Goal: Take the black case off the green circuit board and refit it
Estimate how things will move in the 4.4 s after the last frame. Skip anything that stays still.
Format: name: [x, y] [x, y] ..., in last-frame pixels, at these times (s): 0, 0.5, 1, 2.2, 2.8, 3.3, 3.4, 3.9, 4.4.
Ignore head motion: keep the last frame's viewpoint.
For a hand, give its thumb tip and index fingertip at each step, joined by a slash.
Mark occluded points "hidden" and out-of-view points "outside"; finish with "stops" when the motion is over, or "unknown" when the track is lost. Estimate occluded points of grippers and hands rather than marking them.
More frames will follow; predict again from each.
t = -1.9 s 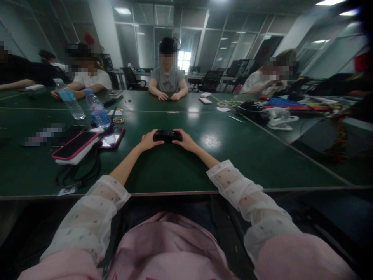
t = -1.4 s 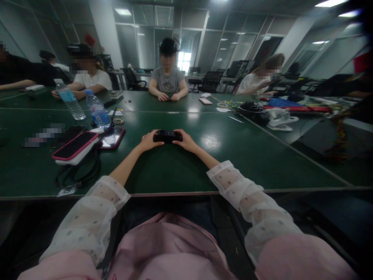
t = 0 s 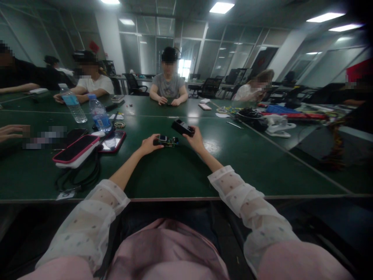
black case: [183, 128] [188, 132] [188, 133] [171, 136] [168, 141] [168, 141] [168, 141] [169, 140] [170, 137]
right hand: [183, 134]/[189, 126] [188, 136]/[194, 130] [187, 138]/[195, 131] [175, 142]/[176, 132] [174, 146]/[173, 136] [174, 147]/[173, 137] [173, 148]/[173, 137] [174, 146]/[174, 136] [174, 144]/[175, 134]

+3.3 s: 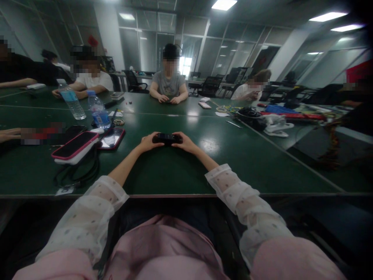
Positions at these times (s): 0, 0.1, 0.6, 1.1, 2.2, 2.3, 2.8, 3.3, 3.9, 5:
black case: [167, 138] [167, 139] [168, 138] [170, 135] [189, 131] [190, 131] [190, 131] [187, 129] [173, 133] [168, 139]
right hand: [173, 145]/[173, 135] [173, 146]/[173, 135] [173, 144]/[174, 134] [173, 142]/[175, 132] [187, 136]/[195, 130] [187, 134]/[196, 129] [188, 133]/[196, 130] [188, 134]/[193, 129] [176, 138]/[177, 129] [173, 145]/[174, 135]

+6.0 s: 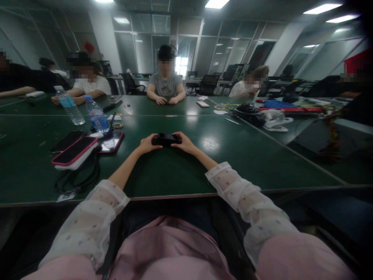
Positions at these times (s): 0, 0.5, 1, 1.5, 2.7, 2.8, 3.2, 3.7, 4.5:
black case: [167, 139] [168, 138] [177, 127] [193, 125] [190, 131] [189, 130] [172, 131] [169, 137] [167, 139]
right hand: [172, 146]/[173, 135] [172, 144]/[173, 133] [178, 134]/[183, 125] [192, 130]/[200, 126] [190, 135]/[195, 129] [189, 133]/[195, 128] [175, 135]/[177, 125] [173, 142]/[173, 131] [172, 146]/[172, 135]

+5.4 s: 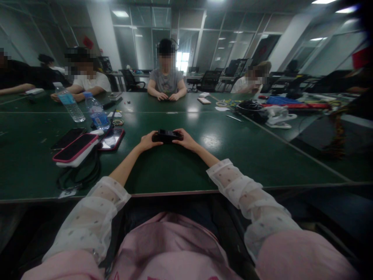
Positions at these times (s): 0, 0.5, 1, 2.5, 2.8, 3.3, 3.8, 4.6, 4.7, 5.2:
black case: [168, 135] [169, 134] [176, 126] [193, 127] [193, 128] [177, 125] [171, 133] [167, 136] stops
right hand: [173, 142]/[174, 132] [173, 141]/[175, 131] [177, 132]/[181, 123] [190, 127]/[199, 124] [191, 133]/[197, 126] [180, 131]/[181, 121] [175, 138]/[173, 128] [173, 143]/[172, 132] stops

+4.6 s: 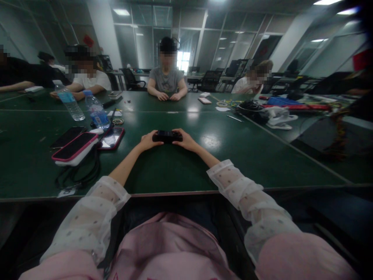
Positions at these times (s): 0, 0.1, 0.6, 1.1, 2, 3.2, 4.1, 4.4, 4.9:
black case: [167, 136] [167, 136] [168, 135] [170, 133] [194, 123] [183, 123] [168, 136] stops
right hand: [174, 143]/[173, 132] [174, 143]/[173, 131] [173, 142]/[174, 131] [174, 139]/[175, 129] [194, 129]/[201, 123] [184, 129]/[187, 120] [174, 143]/[172, 131] stops

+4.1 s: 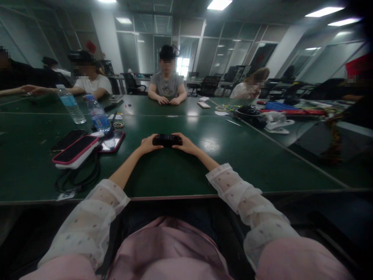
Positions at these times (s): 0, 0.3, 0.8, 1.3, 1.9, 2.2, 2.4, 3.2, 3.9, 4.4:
black case: [168, 140] [168, 140] [168, 139] [169, 138] [176, 129] [192, 125] [197, 127] [196, 131] [197, 131] [179, 129]
right hand: [174, 147]/[172, 135] [174, 146]/[173, 135] [173, 145]/[174, 135] [173, 144]/[174, 134] [178, 136]/[181, 126] [191, 131]/[198, 124] [196, 132]/[203, 126] [194, 132]/[205, 127] [195, 136]/[202, 129] [181, 135]/[183, 125]

